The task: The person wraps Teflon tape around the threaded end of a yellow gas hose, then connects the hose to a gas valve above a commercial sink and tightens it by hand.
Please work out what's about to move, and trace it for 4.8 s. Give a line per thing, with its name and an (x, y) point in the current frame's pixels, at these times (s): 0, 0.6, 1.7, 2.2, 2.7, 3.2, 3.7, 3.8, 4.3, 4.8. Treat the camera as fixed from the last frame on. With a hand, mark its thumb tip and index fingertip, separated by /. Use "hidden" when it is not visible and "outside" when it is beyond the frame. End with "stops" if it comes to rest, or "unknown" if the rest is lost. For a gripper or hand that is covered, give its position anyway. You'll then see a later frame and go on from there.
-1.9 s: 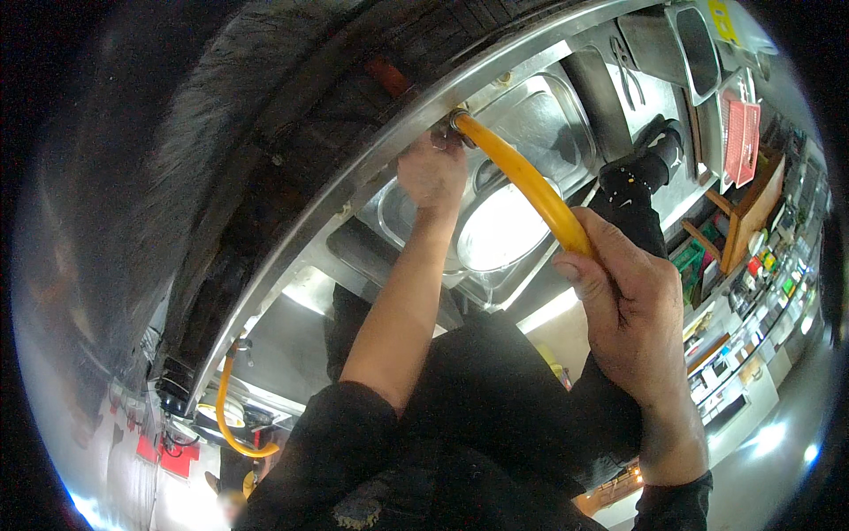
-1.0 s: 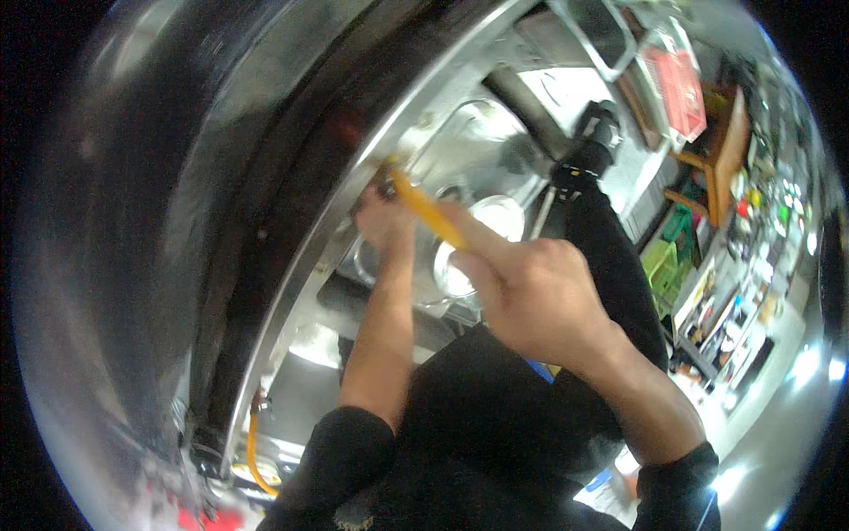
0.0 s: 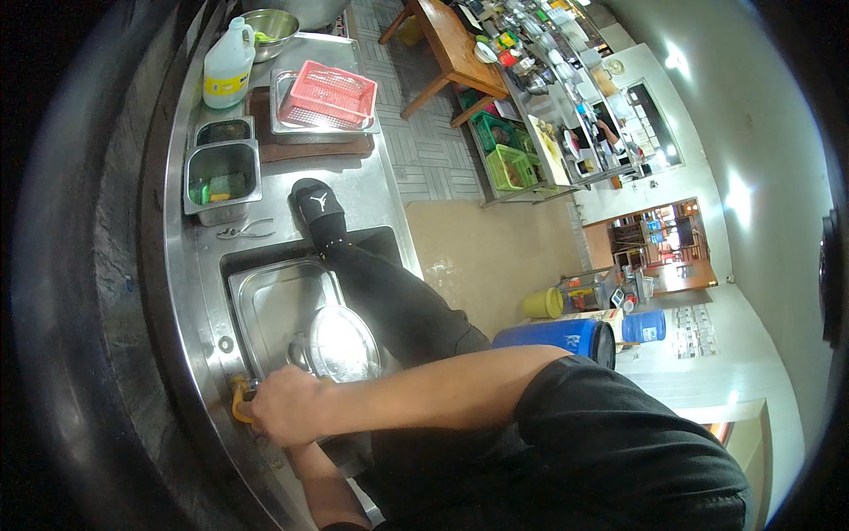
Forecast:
curved yellow hose with metal fitting: (241, 412) (252, 401) (255, 391) (245, 386) (260, 384) (259, 393) (270, 370) stops
small brass nut: (225, 344) (225, 344) hidden hidden hidden hidden hidden hidden (250, 313) (265, 329)
left hand: (256, 395)/(253, 403) (288, 415)/(296, 413) (236, 452)/(240, 439) (225, 379)/(225, 381) (248, 365)/(248, 357) (233, 372)/(246, 365) (234, 370)/(246, 366) (234, 370)/(246, 367) (234, 368)/(245, 365) (230, 364)/(247, 361)
right hand: (267, 431)/(272, 418) (269, 414)/(263, 397) (271, 400)/(253, 381) (258, 394)/(239, 378) (275, 397)/(252, 379) (268, 409)/(245, 383) (235, 339)/(245, 331) (235, 335)/(241, 320) (241, 334)/(235, 323) (256, 340)/(257, 322)

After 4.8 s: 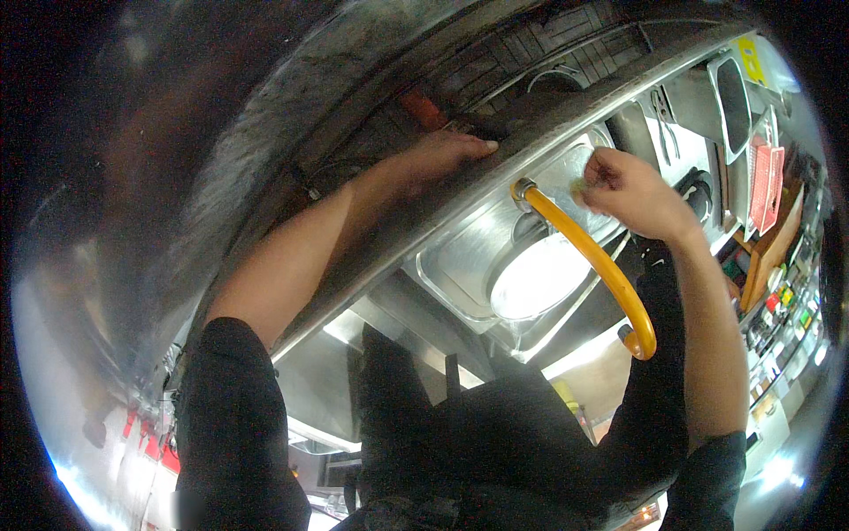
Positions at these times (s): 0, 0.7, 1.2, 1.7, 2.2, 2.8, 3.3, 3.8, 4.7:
curved yellow hose with metal fitting: (598, 259) (598, 259) (598, 259) (598, 259) (574, 257) (576, 245) (578, 243) stops
small brass nut: (578, 192) (523, 168) (491, 156) hidden hidden hidden hidden (495, 153) (492, 158)
left hand: (494, 142)/(491, 159) (474, 106)/(495, 142) (485, 137)/(489, 154) (497, 142)/(503, 156) (501, 151)/(504, 161) (503, 157)/(504, 159) (502, 156)/(492, 166) (507, 140)/(504, 157) (507, 143)/(509, 163)
right hand: (580, 194)/(595, 186) (485, 140)/(495, 119) (502, 151)/(505, 142) (509, 104)/(514, 90) (606, 312)/(602, 283) (600, 295)/(600, 252) (600, 290)/(601, 250) stops

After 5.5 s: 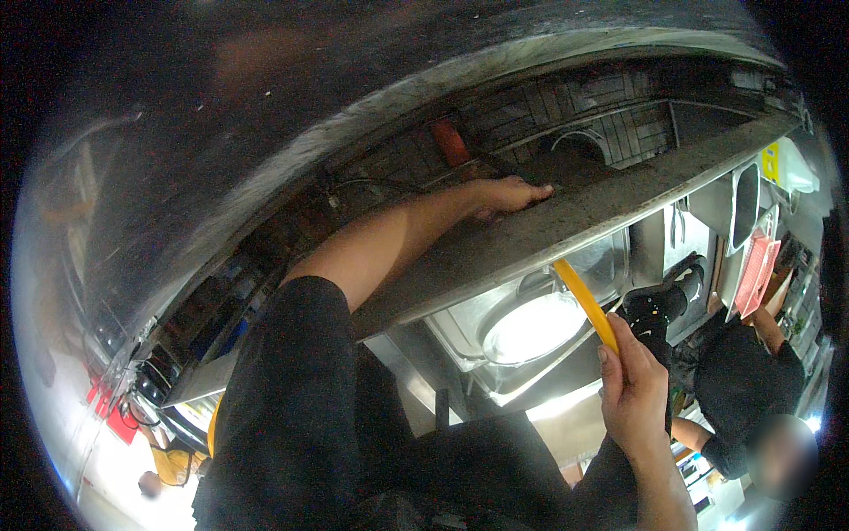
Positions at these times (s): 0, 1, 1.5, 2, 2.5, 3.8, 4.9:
left hand: (549, 192)/(536, 207) (529, 199)/(532, 204) (524, 202)/(523, 203) (524, 199)/(523, 200) (520, 202)/(515, 204) (525, 198)/(527, 200) (522, 200)/(526, 204)
right hand: (609, 352)/(615, 316) (603, 355)/(611, 319) (600, 355)/(609, 320) (602, 353)/(608, 317) (600, 355)/(606, 319) (598, 358)/(605, 319) (587, 362)/(597, 323)

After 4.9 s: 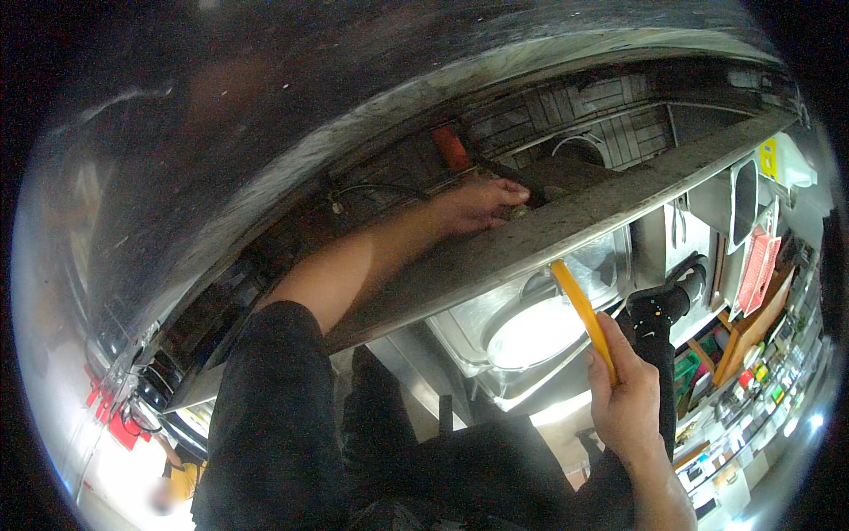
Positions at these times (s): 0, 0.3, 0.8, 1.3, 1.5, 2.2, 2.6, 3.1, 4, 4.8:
right hand: (593, 357)/(602, 318) (594, 353)/(602, 313) (592, 353)/(601, 314) (593, 353)/(602, 314) (593, 353)/(602, 316) (592, 353)/(601, 315) (592, 354)/(601, 313) (592, 354)/(600, 316) (595, 340)/(601, 303) (598, 338)/(601, 302)

